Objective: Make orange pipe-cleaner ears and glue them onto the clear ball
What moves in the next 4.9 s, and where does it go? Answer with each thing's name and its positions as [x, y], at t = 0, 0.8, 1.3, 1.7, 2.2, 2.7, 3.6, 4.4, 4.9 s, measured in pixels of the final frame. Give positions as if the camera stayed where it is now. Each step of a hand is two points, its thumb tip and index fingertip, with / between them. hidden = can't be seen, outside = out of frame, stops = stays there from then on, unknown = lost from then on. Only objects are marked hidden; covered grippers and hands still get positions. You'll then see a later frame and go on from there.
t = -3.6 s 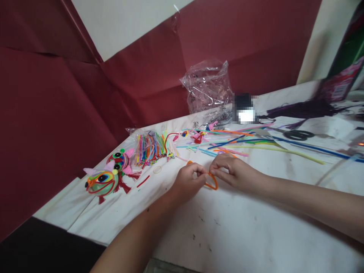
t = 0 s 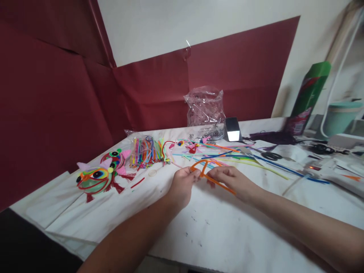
orange pipe cleaner ear loop: [207, 169] [207, 181] [207, 172] [208, 175] [204, 170] [208, 174] [200, 170] [208, 177] [207, 171]
left hand: [202, 171]/[199, 176] [202, 183]/[201, 188] [204, 175]/[199, 180] [208, 177]/[203, 181] [205, 173]/[201, 179] [210, 176]/[205, 182] [204, 172]/[202, 176] [209, 177]/[207, 182] [208, 178]/[208, 180]
right hand: [208, 174]/[210, 182] [209, 181]/[207, 179] [213, 168]/[210, 174] [205, 183]/[207, 189] [208, 177]/[206, 182] [206, 181]/[207, 182] [209, 180]/[210, 179] [208, 183]/[207, 181] [212, 178]/[211, 185]

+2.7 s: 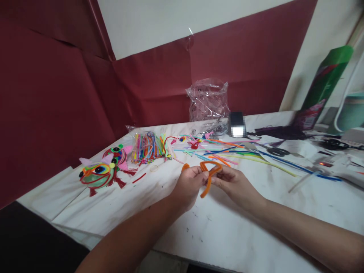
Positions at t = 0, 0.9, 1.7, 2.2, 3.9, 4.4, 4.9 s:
orange pipe cleaner ear loop: [210, 170] [202, 165] [210, 173] [209, 166] [207, 176] [218, 192] [214, 178]
left hand: [212, 172]/[207, 178] [206, 168]/[204, 172] [211, 173]/[208, 178] [210, 175]/[210, 176] [202, 171]/[200, 174] [217, 186]/[209, 192] [209, 174]/[205, 180]

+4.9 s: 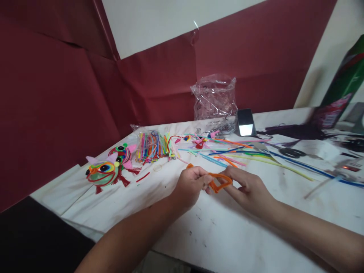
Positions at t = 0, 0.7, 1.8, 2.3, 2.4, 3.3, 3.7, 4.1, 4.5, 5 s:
orange pipe cleaner ear loop: [220, 181] [218, 179] [217, 175] [216, 178] [218, 179] [215, 172] [214, 170] [213, 170] [212, 170] [219, 173]
left hand: [214, 177]/[209, 183] [214, 173]/[212, 176] [209, 169]/[210, 179] [212, 176]/[209, 182] [213, 177]/[210, 183] [211, 171]/[209, 178] [217, 179]/[215, 181] [213, 177]/[213, 178] [212, 176]/[211, 177] [215, 178]/[213, 181]
right hand: [222, 181]/[219, 186] [217, 182]/[223, 193] [216, 179]/[220, 192] [220, 170]/[217, 181] [220, 171]/[219, 182] [218, 182]/[224, 193] [217, 178]/[220, 190] [216, 179]/[221, 191] [217, 180]/[216, 188] [218, 180]/[223, 192]

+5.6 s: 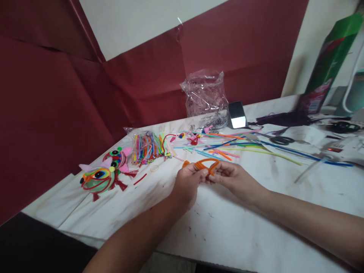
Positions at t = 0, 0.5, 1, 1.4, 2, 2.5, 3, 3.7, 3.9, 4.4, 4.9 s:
orange pipe cleaner ear loop: [206, 165] [208, 165] [209, 165] [209, 166] [209, 169] [207, 170] [207, 171] [176, 149] [170, 148] [206, 167] [209, 166]
left hand: [209, 170]/[208, 171] [209, 172]/[209, 175] [210, 172]/[210, 177] [208, 173]/[207, 175] [201, 166]/[200, 172] [193, 158]/[202, 170] [209, 175]/[206, 177] [179, 154]/[176, 156] [174, 151]/[170, 153] [207, 171]/[204, 174] [202, 165]/[202, 172]
right hand: [208, 176]/[211, 177] [210, 172]/[212, 179] [212, 170]/[215, 180] [210, 174]/[213, 181] [210, 174]/[214, 182] [211, 175]/[218, 183] [214, 162]/[216, 174] [223, 151]/[219, 159] [225, 150]/[225, 158] [209, 169]/[217, 179] [211, 167]/[218, 175]

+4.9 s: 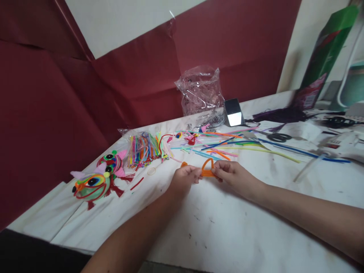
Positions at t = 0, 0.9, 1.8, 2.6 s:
orange pipe cleaner ear loop: [208, 168] [205, 168] [206, 169] [207, 176]
left hand: [200, 167]/[200, 174] [204, 171]/[200, 177] [204, 171]/[201, 172] [207, 174]/[201, 178]

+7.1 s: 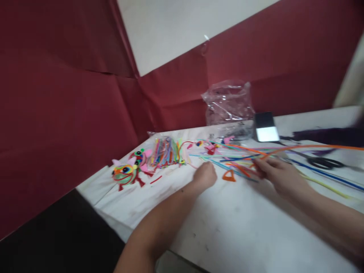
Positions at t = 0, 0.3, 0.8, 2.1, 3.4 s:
orange pipe cleaner ear loop: [229, 177] [229, 172] [231, 170] [234, 183] [238, 186]
long straight orange pipe cleaner: [307, 146] [300, 130] [298, 135] [308, 134] [278, 120]
left hand: [214, 168]/[215, 171] [233, 175]/[224, 173] [228, 176]/[225, 176] [233, 186]/[226, 184] [237, 187]/[226, 184]
right hand: [252, 158]/[258, 171] [247, 160]/[256, 171] [243, 162]/[247, 170] [231, 179]/[233, 184] [233, 174]/[233, 183]

